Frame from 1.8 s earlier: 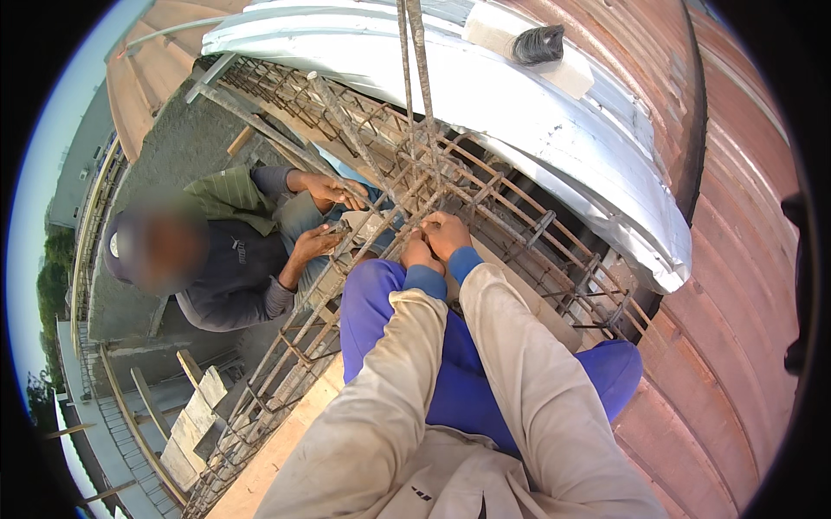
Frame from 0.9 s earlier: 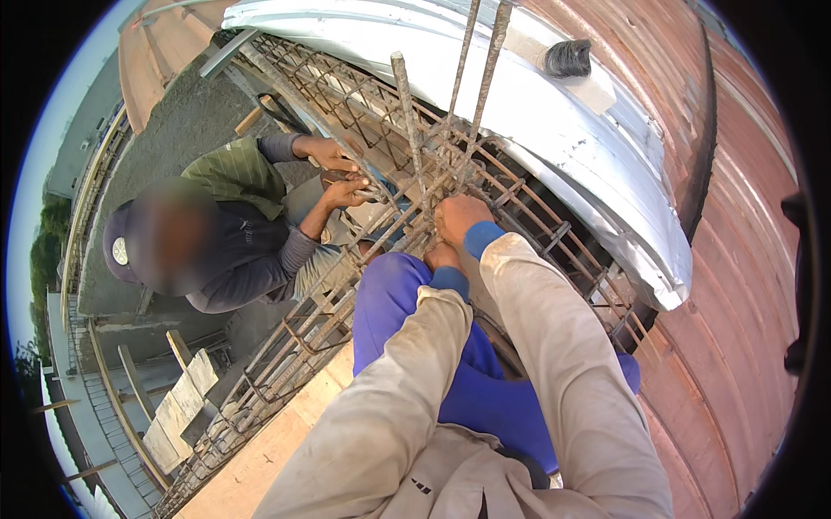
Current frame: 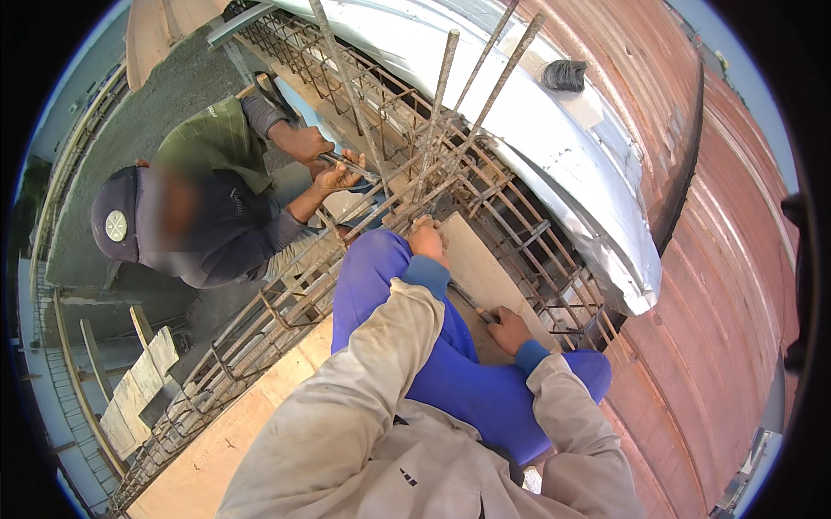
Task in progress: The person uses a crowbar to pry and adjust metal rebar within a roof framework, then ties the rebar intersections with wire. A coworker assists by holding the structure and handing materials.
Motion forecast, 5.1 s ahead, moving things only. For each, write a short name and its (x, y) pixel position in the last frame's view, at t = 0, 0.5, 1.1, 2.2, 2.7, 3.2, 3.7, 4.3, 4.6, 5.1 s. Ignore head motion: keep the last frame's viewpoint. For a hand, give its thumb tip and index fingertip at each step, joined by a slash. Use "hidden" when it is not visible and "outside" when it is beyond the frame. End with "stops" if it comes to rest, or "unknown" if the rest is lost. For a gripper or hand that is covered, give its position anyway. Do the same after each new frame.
metal tying pincers: (473, 304) (462, 225) (460, 234) (480, 198) (464, 233) (461, 246) (462, 268) (481, 298) (492, 298) (476, 316)
left hand: (430, 216)/(429, 214) (434, 221)/(434, 220) (452, 209)/(458, 216) (447, 191)/(459, 198) (453, 206)/(461, 212) (452, 212)/(455, 219) (445, 213)/(453, 224) (479, 257)/(472, 253) (470, 260)/(466, 254) (479, 252)/(478, 250)
right hand: (481, 326)/(489, 314) (474, 249)/(467, 223) (474, 255)/(480, 243) (502, 198)/(494, 185) (484, 251)/(489, 239) (468, 274)/(475, 266) (457, 267)/(459, 277) (477, 315)/(479, 303) (492, 312)/(483, 299) (487, 299)/(481, 290)

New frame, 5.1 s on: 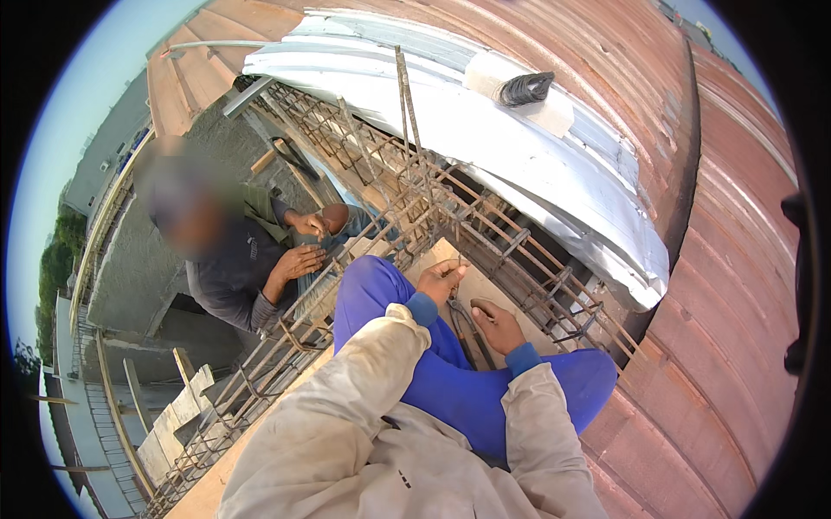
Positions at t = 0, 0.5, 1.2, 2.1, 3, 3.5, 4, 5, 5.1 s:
metal tying pincers: (467, 331) (467, 331) (467, 331) (467, 331) (467, 331) hidden hidden (461, 230) (460, 227)
short piece of tie wire: (460, 263) (470, 251) (450, 217) (446, 218) (425, 212) (428, 212) (431, 211) hidden hidden
left hand: (463, 270)/(465, 269) (458, 245)/(452, 240) (441, 228)/(436, 225) (453, 224)/(461, 227) (422, 218)/(416, 206) (416, 205)/(417, 206) (417, 202)/(429, 208) (462, 228)/(468, 246) (460, 225)/(466, 244)
right hand: (475, 311)/(472, 305) (492, 258)/(492, 263) (449, 199)/(458, 200) (446, 209)/(445, 207) (435, 224)/(438, 217) (425, 224)/(427, 223) (436, 213)/(428, 217) (478, 247)/(487, 245) (478, 244)/(487, 240)

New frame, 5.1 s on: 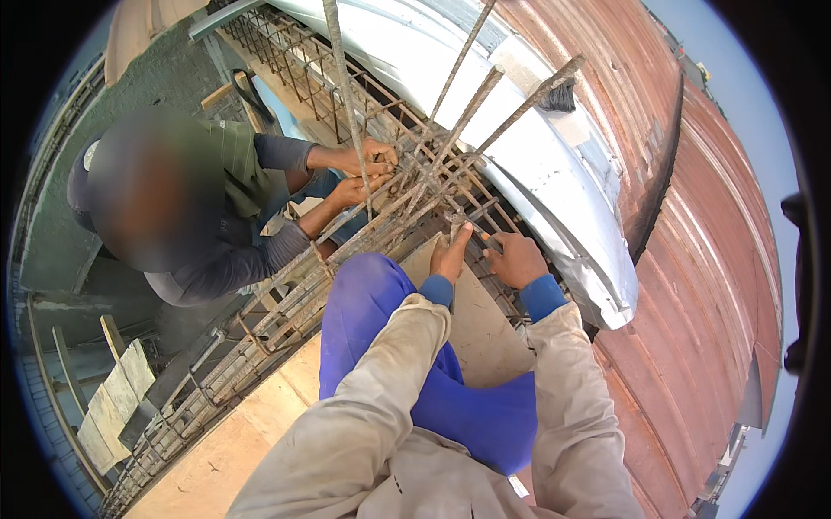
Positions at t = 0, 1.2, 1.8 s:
metal tying pincers: (480, 235) (454, 248) (457, 265)
right hand: (487, 251)/(493, 247) (466, 257)/(465, 260) (455, 270)/(455, 272)

